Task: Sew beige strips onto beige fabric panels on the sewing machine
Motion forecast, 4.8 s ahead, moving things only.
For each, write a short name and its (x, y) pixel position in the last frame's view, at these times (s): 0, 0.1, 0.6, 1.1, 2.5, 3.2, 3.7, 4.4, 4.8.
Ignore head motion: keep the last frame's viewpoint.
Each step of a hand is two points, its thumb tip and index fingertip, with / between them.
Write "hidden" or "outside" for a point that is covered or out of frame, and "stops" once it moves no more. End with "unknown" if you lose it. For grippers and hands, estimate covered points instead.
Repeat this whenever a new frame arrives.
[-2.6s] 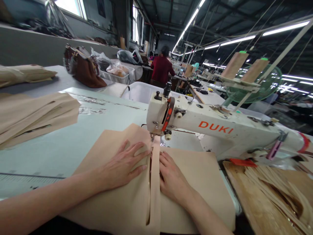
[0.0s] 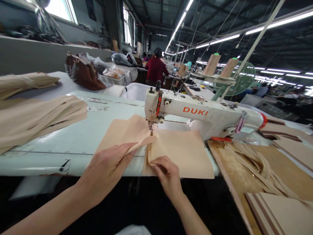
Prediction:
beige fabric panel: (156, 149) (155, 149) (150, 149) (151, 152) (146, 139) (145, 134) stops
beige zipper strip: (149, 153) (150, 154) (150, 150) (151, 150) (151, 139) (149, 134) stops
left hand: (136, 151)/(141, 147) (136, 150)/(141, 147) (137, 158)/(144, 157) (130, 183)/(150, 177) (142, 164)/(152, 154) (144, 166)/(151, 144) (143, 170)/(151, 147) (146, 170)/(150, 147) (145, 168)/(151, 147)
right hand: (154, 166)/(151, 166) (157, 163)/(154, 163) (151, 172)/(148, 169) (152, 175)/(154, 182) (154, 147)/(146, 140) (153, 134)/(152, 132) (154, 130)/(154, 129) (153, 127)/(153, 127) (157, 130)/(154, 129)

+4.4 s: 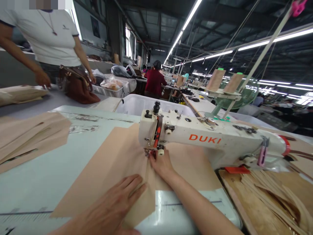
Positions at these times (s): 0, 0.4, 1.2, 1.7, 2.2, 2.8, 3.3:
beige fabric panel: (139, 166) (139, 165) (135, 154) (135, 150) (136, 147) (135, 145) (164, 164)
beige zipper strip: (147, 167) (148, 167) (148, 159) (147, 157) hidden hidden hidden
left hand: outside/(146, 188) (138, 234)/(147, 189) (141, 195)/(149, 167) (143, 193)/(151, 164) (143, 190)/(151, 161) (145, 186)/(152, 156) (145, 179)/(151, 161)
right hand: (151, 152)/(151, 152) (156, 157)/(152, 156) (156, 166)/(147, 160) (156, 165)/(147, 158) (157, 164)/(148, 158) (158, 162)/(150, 157) (161, 154)/(160, 156)

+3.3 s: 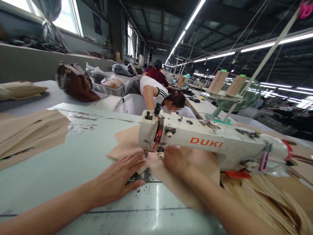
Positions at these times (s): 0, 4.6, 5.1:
beige fabric panel: (164, 166) (175, 166) (175, 166)
left hand: (144, 182)/(151, 163) (136, 161)/(141, 164) unknown

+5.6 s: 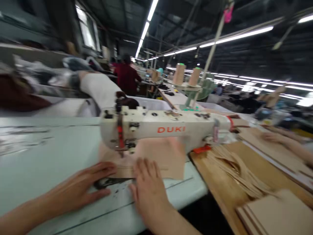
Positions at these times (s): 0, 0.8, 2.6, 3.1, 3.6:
beige fabric panel: (147, 159) (138, 155) (136, 153) (138, 151) (138, 150)
beige zipper strip: (134, 168) (136, 160) (139, 159) (143, 155) (143, 154)
left hand: (106, 192)/(114, 170) (110, 194)/(118, 166) (112, 190)/(119, 163) (109, 188)/(118, 165) (111, 187)/(118, 163)
right hand: (125, 189)/(130, 170) (139, 164)/(135, 163) unknown

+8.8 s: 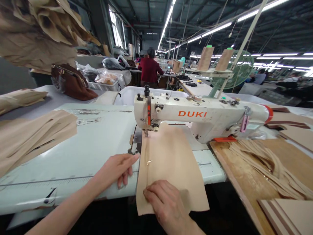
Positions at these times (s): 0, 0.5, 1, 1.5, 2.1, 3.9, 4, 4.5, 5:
beige fabric panel: (169, 168) (168, 168) (166, 159) (165, 156) (166, 151) (166, 154) (166, 154) (164, 148) (162, 142)
beige zipper strip: (148, 163) (148, 164) (148, 162) (146, 154) (146, 149) (147, 145) (147, 145) (146, 142) (146, 137)
left hand: (142, 160)/(137, 169) (142, 155)/(142, 146) (147, 163)/(150, 145) (144, 163)/(149, 146) (142, 159)/(148, 147) (137, 168)/(149, 159) (137, 168)/(149, 158) (139, 168)/(149, 155) (141, 158)/(150, 143)

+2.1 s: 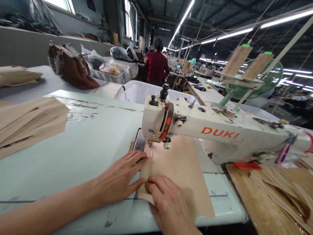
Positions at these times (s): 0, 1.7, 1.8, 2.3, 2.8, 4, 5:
beige fabric panel: (175, 173) (174, 176) (175, 176) (174, 168) (170, 158) (171, 153) (169, 195)
beige zipper strip: (150, 166) (151, 159) (151, 160) (150, 155) (151, 148) hidden (175, 151)
left hand: (144, 179)/(153, 164) (135, 195)/(153, 184) (136, 195)/(154, 183) (138, 195)/(153, 176) (142, 177)/(155, 158) (148, 173)/(156, 152) (145, 178)/(154, 156)
right hand: (151, 198)/(146, 192) (155, 149)/(157, 150) (156, 147)/(156, 148) (157, 164)/(150, 158) (160, 159)/(151, 155) (160, 156)/(155, 146) (156, 162)/(152, 149)

